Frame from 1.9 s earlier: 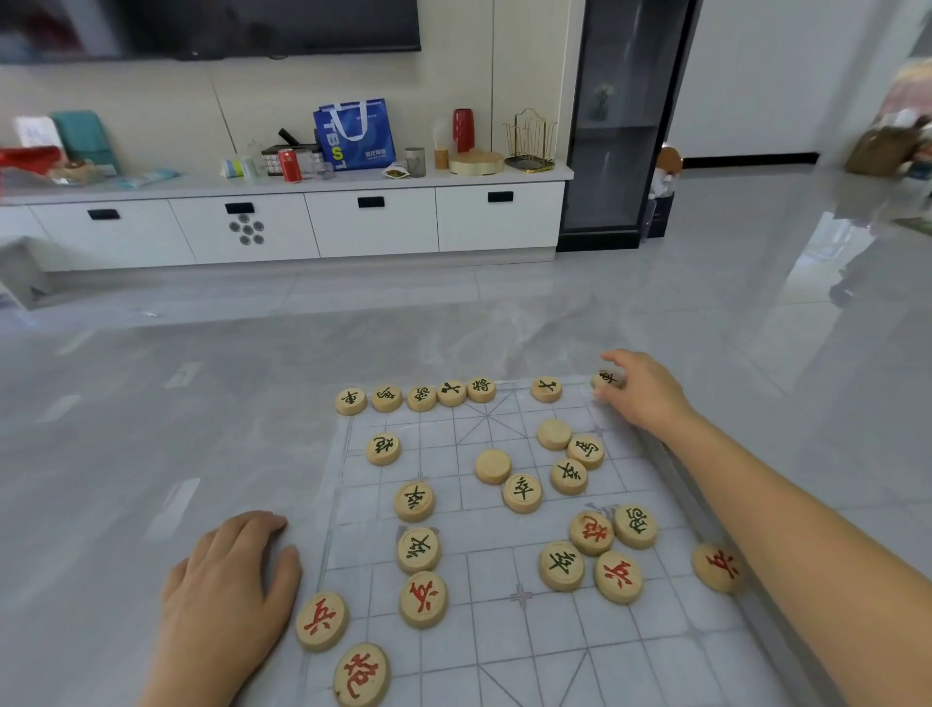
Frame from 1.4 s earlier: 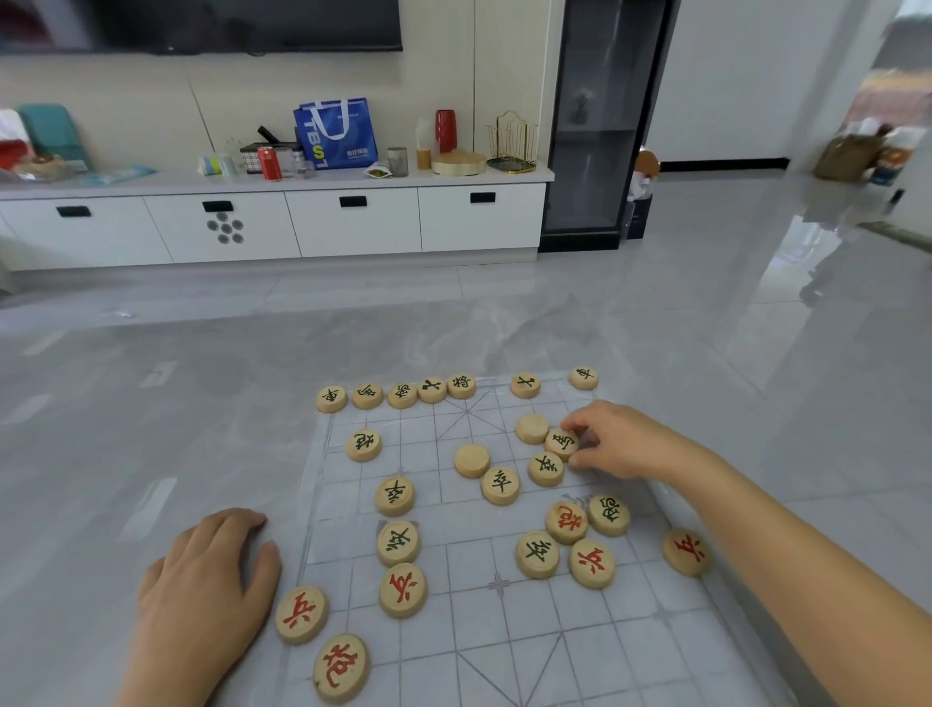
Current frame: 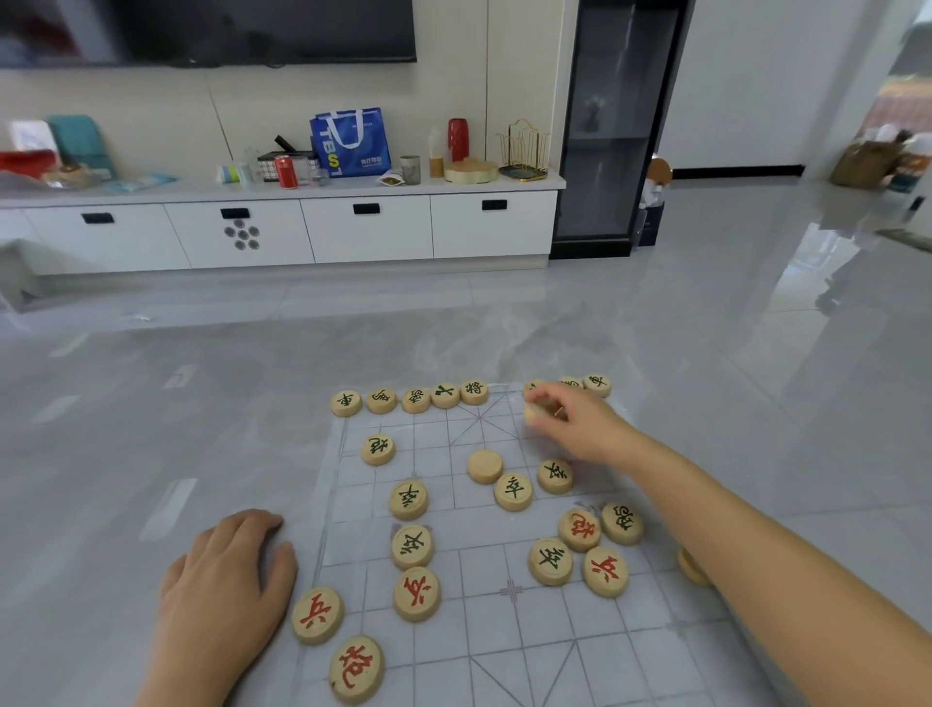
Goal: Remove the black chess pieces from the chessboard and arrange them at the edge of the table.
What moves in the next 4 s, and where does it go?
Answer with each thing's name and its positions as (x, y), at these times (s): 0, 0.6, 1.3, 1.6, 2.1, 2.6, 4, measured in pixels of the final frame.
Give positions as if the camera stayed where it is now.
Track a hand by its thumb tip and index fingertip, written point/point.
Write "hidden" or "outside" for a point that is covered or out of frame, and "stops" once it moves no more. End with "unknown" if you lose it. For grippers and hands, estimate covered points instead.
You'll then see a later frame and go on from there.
red soldier chess piece: (536, 414) (550, 378) (655, 601) (728, 498) (530, 582) (505, 582) (505, 582)
black soldier chess piece: (550, 561) (550, 561) (550, 561) (550, 561) (550, 560) (550, 559) (604, 421)
right hand: (528, 414)/(522, 398) (554, 376)/(540, 359) (648, 585)/(642, 580) (726, 481)/(724, 483) (516, 554)/(506, 551) (501, 527)/(491, 519) (593, 430)/(611, 407)

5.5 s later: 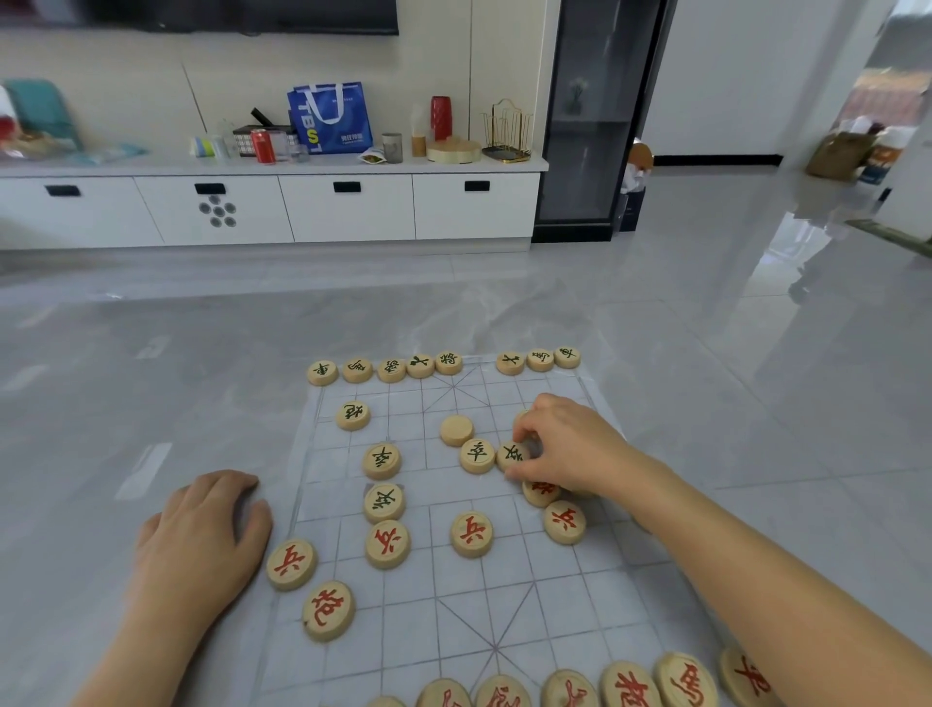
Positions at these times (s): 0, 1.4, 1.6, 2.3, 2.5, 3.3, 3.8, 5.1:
black soldier chess piece: (513, 456) (594, 416) stops
black soldier chess piece: (476, 455) (476, 455) (476, 455) (305, 433) (298, 446) stops
black soldier chess piece: (382, 461) (382, 461) (382, 461) hidden hidden (386, 422) (386, 436) (386, 436)
black cannon chess piece: (456, 430) (456, 430) (456, 430) (456, 430) (456, 430) (456, 430) (456, 430) (557, 323)
right hand: (500, 462)/(511, 437) (578, 420)/(593, 386) (488, 441)/(501, 406) (288, 438)/(321, 418) (274, 462)/(322, 430) (379, 432)/(393, 412) (453, 427)/(464, 408) (540, 322)/(542, 328)

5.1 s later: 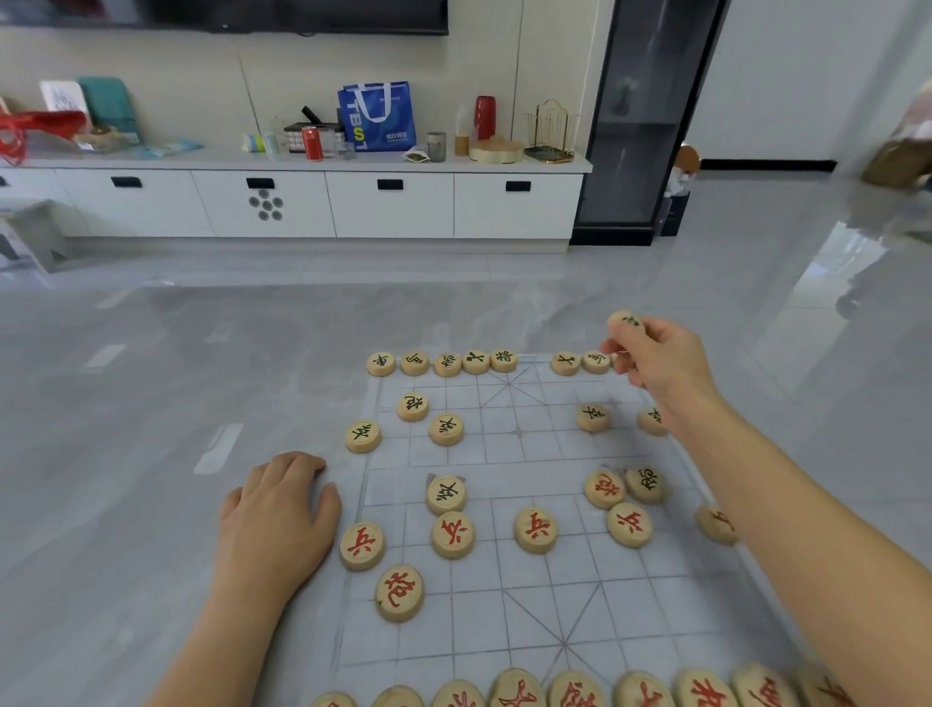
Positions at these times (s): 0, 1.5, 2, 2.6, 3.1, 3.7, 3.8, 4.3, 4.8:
black cannon chess piece: (626, 325) (616, 398) stops
black elephant chess piece: (645, 484) (649, 488) (573, 368) (536, 359) stops
red cannon chess piece: (604, 488) (604, 488) (604, 488) (604, 488) (604, 488) (604, 488) (604, 488) (603, 488) (719, 498)
right hand: (609, 324)/(608, 329) (643, 481)/(628, 445) (564, 378)/(568, 355) (540, 359)/(551, 328) (645, 462)/(637, 431) (623, 539)/(624, 501) (623, 536)/(627, 500) (585, 483)/(601, 450) (694, 509)/(695, 484)

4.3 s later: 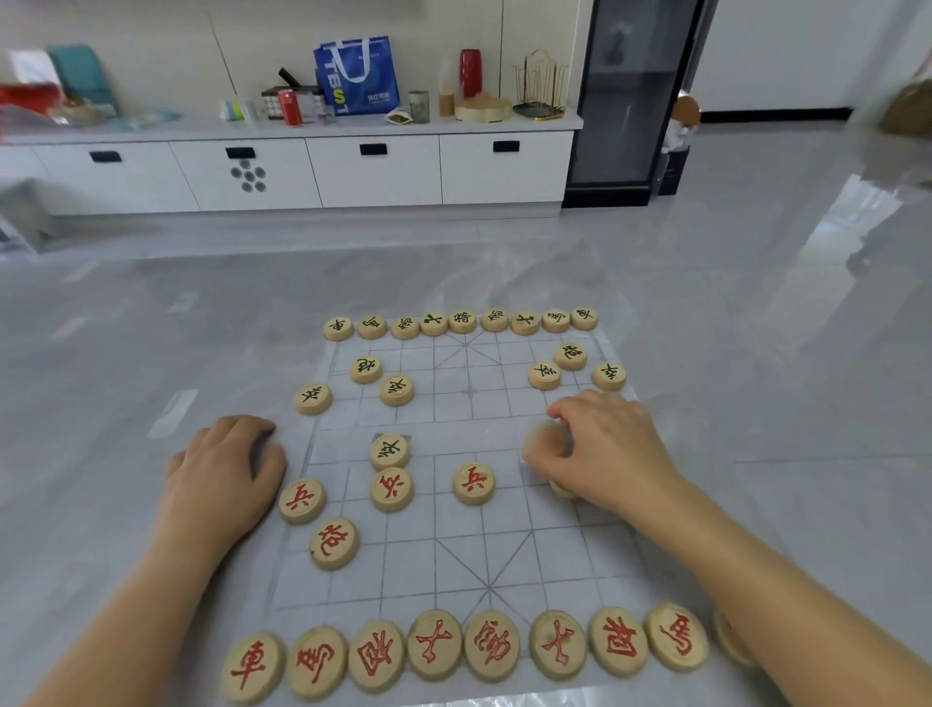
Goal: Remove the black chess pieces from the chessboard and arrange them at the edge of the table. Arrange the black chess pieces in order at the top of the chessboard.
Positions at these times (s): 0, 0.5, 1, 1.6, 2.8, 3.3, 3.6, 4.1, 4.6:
red cannon chess piece: (545, 443) (642, 447) (630, 513) (616, 521) (616, 521) (616, 521) (616, 521) hidden hidden
black soldier chess piece: (389, 452) (389, 452) (389, 452) (389, 452) (472, 386) stops
left hand: (276, 442)/(271, 431) (277, 442)/(269, 431) (278, 444)/(270, 431) (273, 443)/(272, 428) (276, 441)/(272, 425) (276, 440)/(275, 423) (275, 393)/(275, 387) (343, 337)/(339, 314) (353, 333)/(345, 311)
right hand: (524, 438)/(546, 406) (619, 458)/(623, 434) (608, 528)/(608, 492) (447, 449)/(445, 430) (463, 390)/(471, 362) (485, 447)/(482, 372) (618, 418)/(616, 378) (642, 441)/(630, 399) (430, 348)/(425, 330)

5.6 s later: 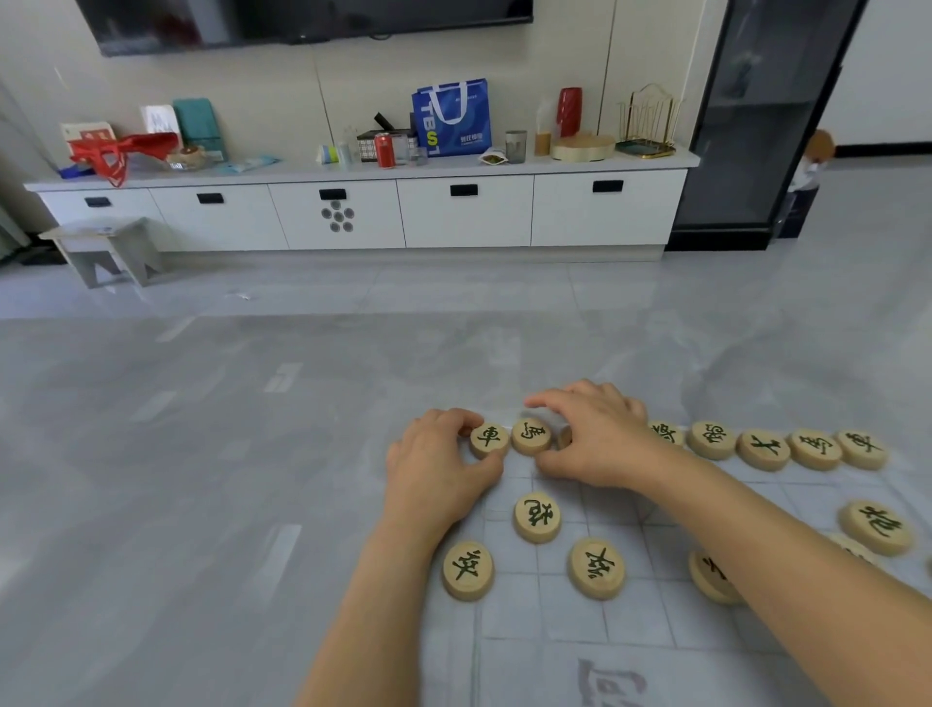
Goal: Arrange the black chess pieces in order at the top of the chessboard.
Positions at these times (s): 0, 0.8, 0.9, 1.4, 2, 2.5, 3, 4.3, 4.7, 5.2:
left hand: (501, 442)/(484, 417) (501, 445)/(482, 412) (499, 445)/(483, 418) (498, 444)/(484, 420) (532, 440)/(511, 391) (555, 452)/(537, 388) (465, 424)/(483, 389) (456, 434)/(466, 400) stops
right hand: (528, 448)/(521, 396) (515, 450)/(532, 415) (517, 447)/(530, 422) (518, 448)/(531, 423) (599, 468)/(601, 401) (563, 455)/(566, 414) (570, 459)/(563, 421) (621, 458)/(614, 400) (603, 468)/(607, 407) (617, 459)/(609, 413)

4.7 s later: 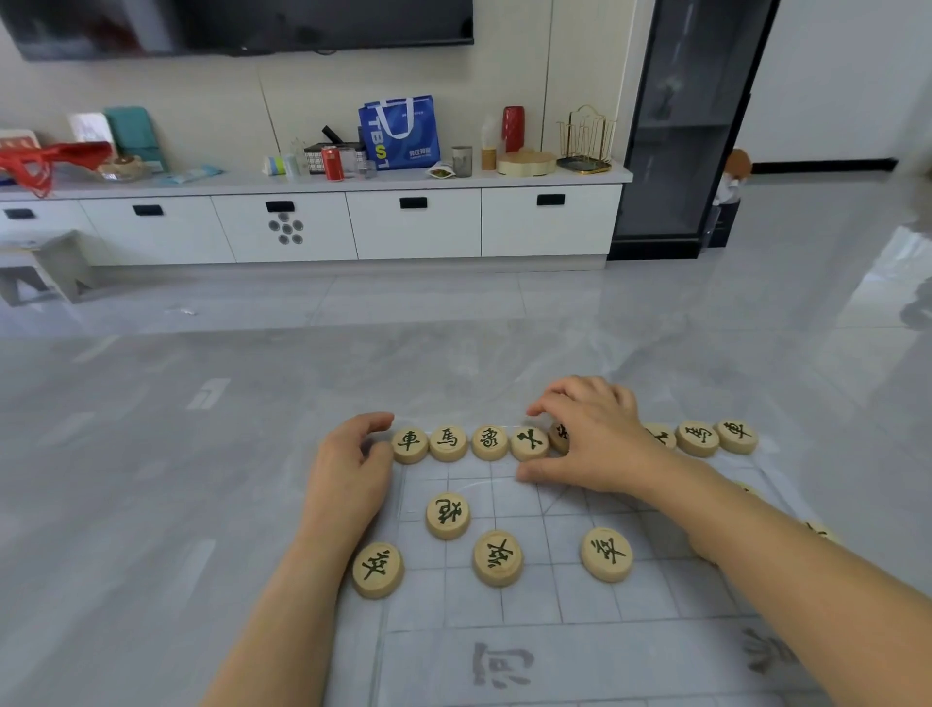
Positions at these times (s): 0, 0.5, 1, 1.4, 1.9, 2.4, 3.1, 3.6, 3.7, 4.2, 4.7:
right hand: (514, 465)/(521, 409) (528, 456)/(523, 414) (511, 455)/(529, 417) (519, 453)/(529, 422) (519, 450)/(522, 418) (562, 450)/(567, 416) (520, 448)/(526, 417) (597, 453)/(606, 390) (606, 457)/(610, 398) (607, 453)/(594, 414) (601, 462)/(605, 421)

